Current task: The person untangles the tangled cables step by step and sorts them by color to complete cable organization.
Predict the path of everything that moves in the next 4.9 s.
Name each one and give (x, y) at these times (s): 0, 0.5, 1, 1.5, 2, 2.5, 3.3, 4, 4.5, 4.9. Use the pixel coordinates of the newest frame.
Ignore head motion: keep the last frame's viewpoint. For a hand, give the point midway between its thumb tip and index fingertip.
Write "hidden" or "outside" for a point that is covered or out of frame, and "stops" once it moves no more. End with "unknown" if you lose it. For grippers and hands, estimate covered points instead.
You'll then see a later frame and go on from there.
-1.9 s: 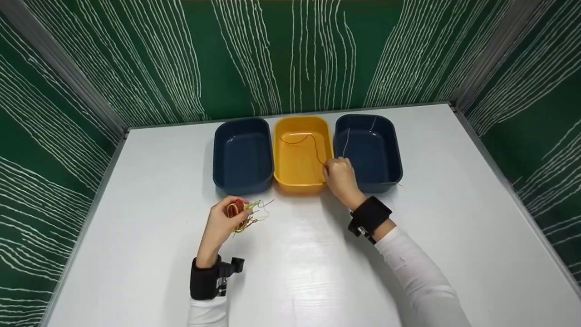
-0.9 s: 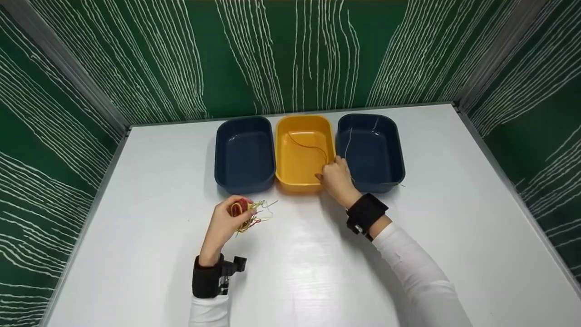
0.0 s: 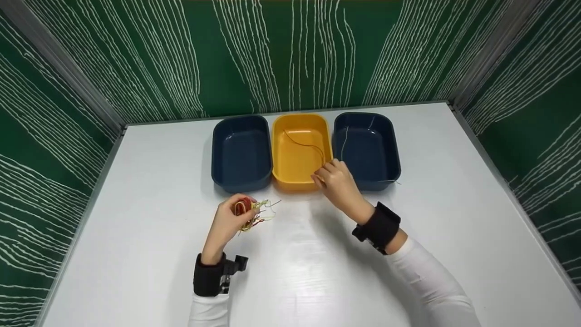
tangled bundle of colored cables: (247, 211) (258, 208) (269, 207) (274, 207) (273, 208) (265, 208) stops
yellow cable: hidden hidden hidden (292, 217) (299, 211) (305, 206) (317, 200) (324, 199) (321, 200) (318, 204)
left hand: (268, 204) (280, 202) (290, 202) (296, 202) (295, 202) (286, 202) (285, 208) stops
right hand: (326, 174) (324, 199) (312, 215) (308, 216) (318, 211) (340, 206) (365, 189) (377, 187) (374, 194) (370, 200)

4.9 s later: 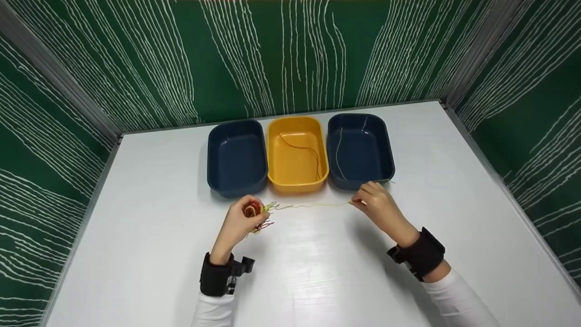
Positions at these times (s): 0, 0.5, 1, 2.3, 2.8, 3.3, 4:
right hand: (364, 199) (371, 192) (375, 189) (380, 189) (379, 195) (369, 211) (374, 193)

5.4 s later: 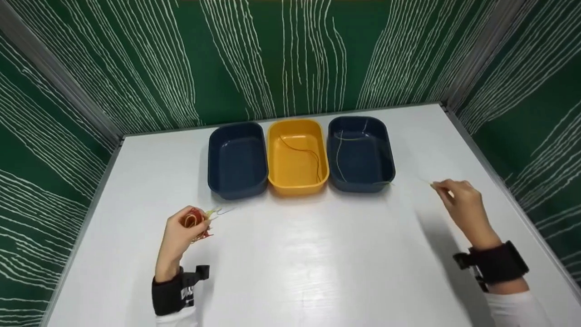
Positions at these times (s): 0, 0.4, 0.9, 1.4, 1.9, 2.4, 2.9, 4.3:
tangled bundle of colored cables: hidden (212, 219) (217, 220) (220, 221) (222, 221) (224, 222) (225, 222) (254, 219)
yellow cable: hidden (376, 147) (379, 143) (372, 141) (372, 138) (368, 139) (362, 142) (363, 144)

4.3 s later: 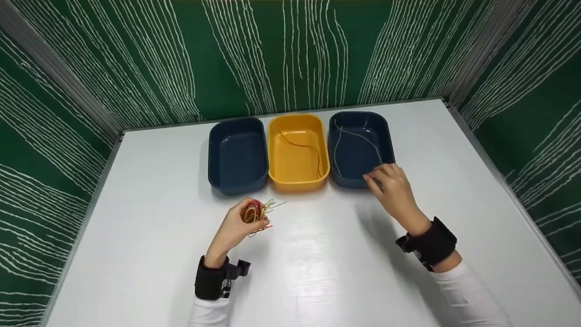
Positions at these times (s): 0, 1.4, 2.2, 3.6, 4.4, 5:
tangled bundle of colored cables: (255, 213) (280, 215) (278, 214) (254, 213) stops
yellow cable: hidden hidden (295, 209) (314, 201) stops
left hand: (277, 213) (302, 215) (300, 214) (276, 213) stops
right hand: (377, 177) (316, 205) (315, 210) (367, 190) (364, 197) (369, 195)

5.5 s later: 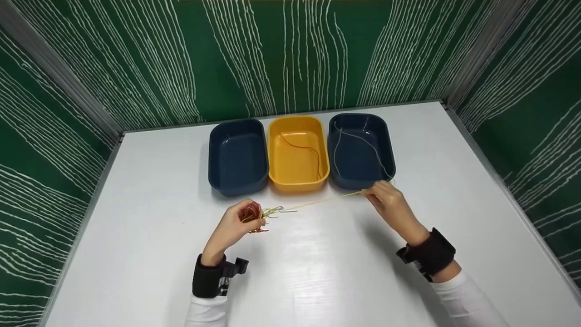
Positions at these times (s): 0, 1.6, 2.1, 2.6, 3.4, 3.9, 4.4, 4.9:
tangled bundle of colored cables: (252, 214) (252, 210) (247, 213) (244, 213) (218, 214) (226, 216) stops
yellow cable: (319, 201) (312, 205) (317, 201) (317, 200) (335, 175) (354, 156) (364, 132) (376, 114)
left hand: (275, 216) (272, 209) (269, 214) (265, 214) (242, 210) (249, 212) stops
right hand: (375, 193) (363, 206) (373, 190) (380, 188) (407, 182) (416, 176) (434, 165) (444, 158)

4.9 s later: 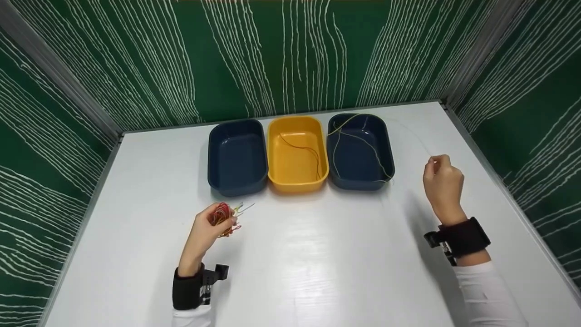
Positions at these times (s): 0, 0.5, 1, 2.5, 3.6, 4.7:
tangled bundle of colored cables: (222, 217) (224, 217) (225, 218) (231, 219) (263, 214) (279, 219)
yellow cable: (375, 114) (382, 120) (374, 128) (362, 138) stops
left hand: (246, 213) (246, 213) (247, 214) (254, 215) (285, 211) (300, 220)
right hand: (443, 158) (442, 158) (424, 157) (401, 168) (350, 190) (316, 205)

